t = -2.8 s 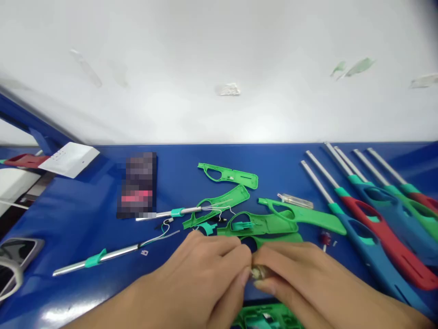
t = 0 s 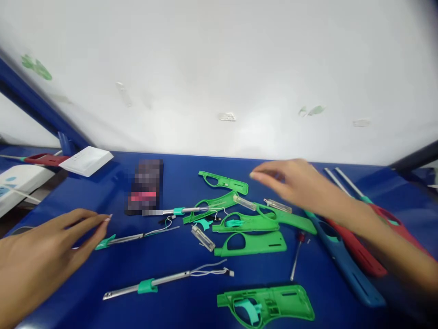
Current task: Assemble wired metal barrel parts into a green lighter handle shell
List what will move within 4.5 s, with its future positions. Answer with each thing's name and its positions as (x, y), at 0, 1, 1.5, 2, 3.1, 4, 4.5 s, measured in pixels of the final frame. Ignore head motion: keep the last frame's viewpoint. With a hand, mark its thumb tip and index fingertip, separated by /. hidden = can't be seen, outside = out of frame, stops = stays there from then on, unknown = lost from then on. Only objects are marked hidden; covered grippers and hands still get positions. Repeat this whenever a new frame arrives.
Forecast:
right hand: (253, 178)/(251, 180) (280, 205)/(277, 205) (242, 185)/(243, 177) (240, 185)/(244, 183) (239, 192)/(238, 181) stops

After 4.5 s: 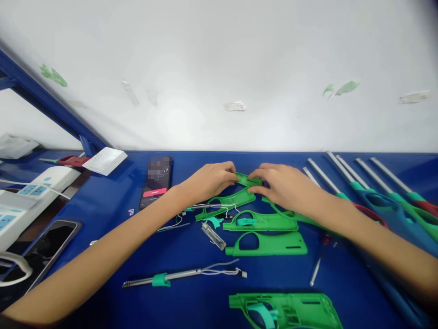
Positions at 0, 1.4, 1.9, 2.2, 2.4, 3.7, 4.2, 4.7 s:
left hand: (237, 190)/(239, 181) (237, 178)/(238, 171) (250, 178)/(251, 169) (242, 179)/(243, 170) (235, 178)/(235, 171) (232, 168)/(225, 173) (82, 198)/(92, 209) (110, 229)/(120, 223)
right hand: (250, 189)/(250, 179) (246, 188)/(246, 178) (248, 188)/(247, 179) (246, 188)/(246, 178) (247, 188)/(246, 178) (354, 244)/(334, 250) unknown

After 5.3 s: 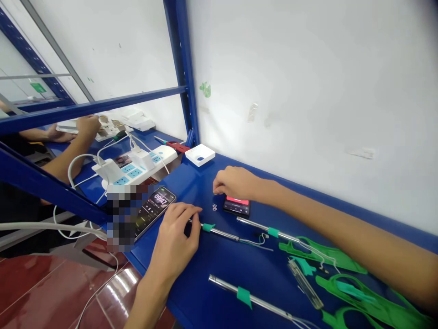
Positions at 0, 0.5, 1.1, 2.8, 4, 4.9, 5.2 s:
green lighter handle shell half: (322, 254) (322, 254) (322, 254) (322, 254) (322, 254) (322, 254) (332, 221)
black smartphone with timer screen: (237, 201) (237, 201) (246, 179) (237, 171) stops
left hand: (196, 212)/(204, 213) (214, 211)/(221, 187) (233, 195)/(232, 181) (282, 248)/(288, 256) (216, 193)/(213, 186) (283, 231)/(283, 227) (301, 219)/(301, 215)
right hand: (213, 196)/(213, 187) (239, 170)/(240, 165) (241, 170)/(241, 167) unknown

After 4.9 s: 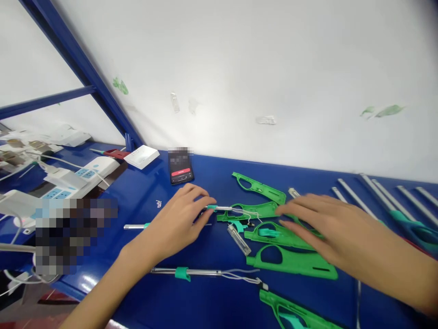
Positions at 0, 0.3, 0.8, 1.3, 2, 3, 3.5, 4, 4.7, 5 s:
green lighter handle shell half: (259, 188) (254, 186) (262, 190) (262, 198) (260, 200) (254, 196) (252, 195) (248, 191) stops
left hand: (211, 208)/(216, 204) (230, 193)/(232, 189) (254, 204)/(250, 201) (279, 213)/(268, 223) (275, 215)/(267, 230) (267, 217)/(264, 227) (268, 216)/(268, 218) (271, 210)/(262, 210) (267, 209)/(259, 216) (271, 208)/(258, 216)
right hand: (289, 223)/(275, 216) (264, 193)/(265, 184) (265, 192)/(263, 191) (310, 273)/(307, 302) (276, 259)/(273, 287) (268, 268)/(271, 279) (272, 250)/(288, 280) (273, 238)/(291, 270) (275, 195)/(265, 197) (272, 197)/(259, 194)

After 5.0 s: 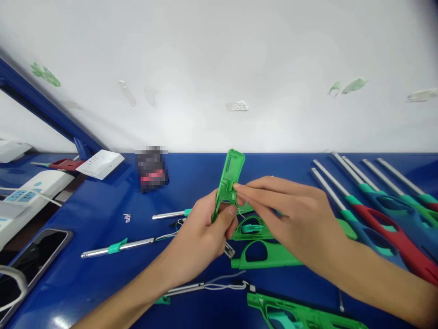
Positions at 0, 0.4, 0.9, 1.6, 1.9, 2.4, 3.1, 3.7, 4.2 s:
green lighter handle shell half: (227, 186) (229, 187) (226, 187) (227, 188) (229, 188) (230, 193) (227, 192) (229, 197) (232, 200)
left hand: (248, 208)/(235, 219) (244, 203)/(241, 209) (248, 204)/(238, 213) (246, 206)/(236, 209) (247, 209)/(239, 211) (249, 209)/(240, 215) (241, 216)/(234, 226) (241, 220)/(242, 218) (244, 228)/(247, 221)
right hand: (248, 194)/(235, 192) (250, 184)/(236, 189) (255, 190)/(234, 191) (253, 187)/(236, 193) (254, 185)/(245, 191) (257, 190)/(238, 201) (239, 197)/(236, 195) (244, 197)/(239, 198) (242, 198)/(238, 200)

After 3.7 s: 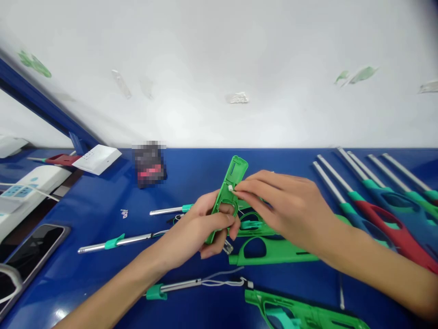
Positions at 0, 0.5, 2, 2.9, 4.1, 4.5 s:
green lighter handle shell half: (227, 193) (230, 196) (220, 172) stops
wired metal barrel with teal collar: (184, 208) (184, 208) (199, 200) (202, 207) (239, 232) (247, 234)
small white plastic piece: (231, 188) (233, 192) (333, 193) hidden hidden hidden
left hand: (239, 217)/(240, 215) (242, 225)/(246, 218) (207, 199)/(209, 201) (218, 206)/(228, 202) (245, 228)/(255, 231) (244, 234)/(265, 222)
right hand: (243, 193)/(238, 194) (241, 194)/(236, 196) (327, 182)/(327, 216) (312, 197)/(309, 201) (299, 222)/(285, 235) (300, 225)/(285, 227)

